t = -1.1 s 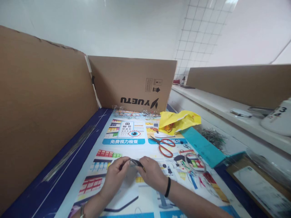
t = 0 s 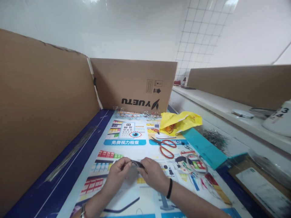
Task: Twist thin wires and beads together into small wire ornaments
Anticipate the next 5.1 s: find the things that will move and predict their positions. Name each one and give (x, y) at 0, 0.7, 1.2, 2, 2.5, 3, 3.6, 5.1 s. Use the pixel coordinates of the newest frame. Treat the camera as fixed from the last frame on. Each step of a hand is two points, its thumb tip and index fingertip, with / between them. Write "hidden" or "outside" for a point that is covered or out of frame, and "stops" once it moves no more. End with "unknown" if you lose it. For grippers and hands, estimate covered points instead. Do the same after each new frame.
left hand: (131, 162)/(131, 166) (133, 163)/(132, 169) (133, 164)/(133, 169) (134, 163)/(132, 169) (133, 163)/(131, 170) (133, 163)/(131, 170) (134, 162)/(133, 166) (135, 171)/(131, 176)

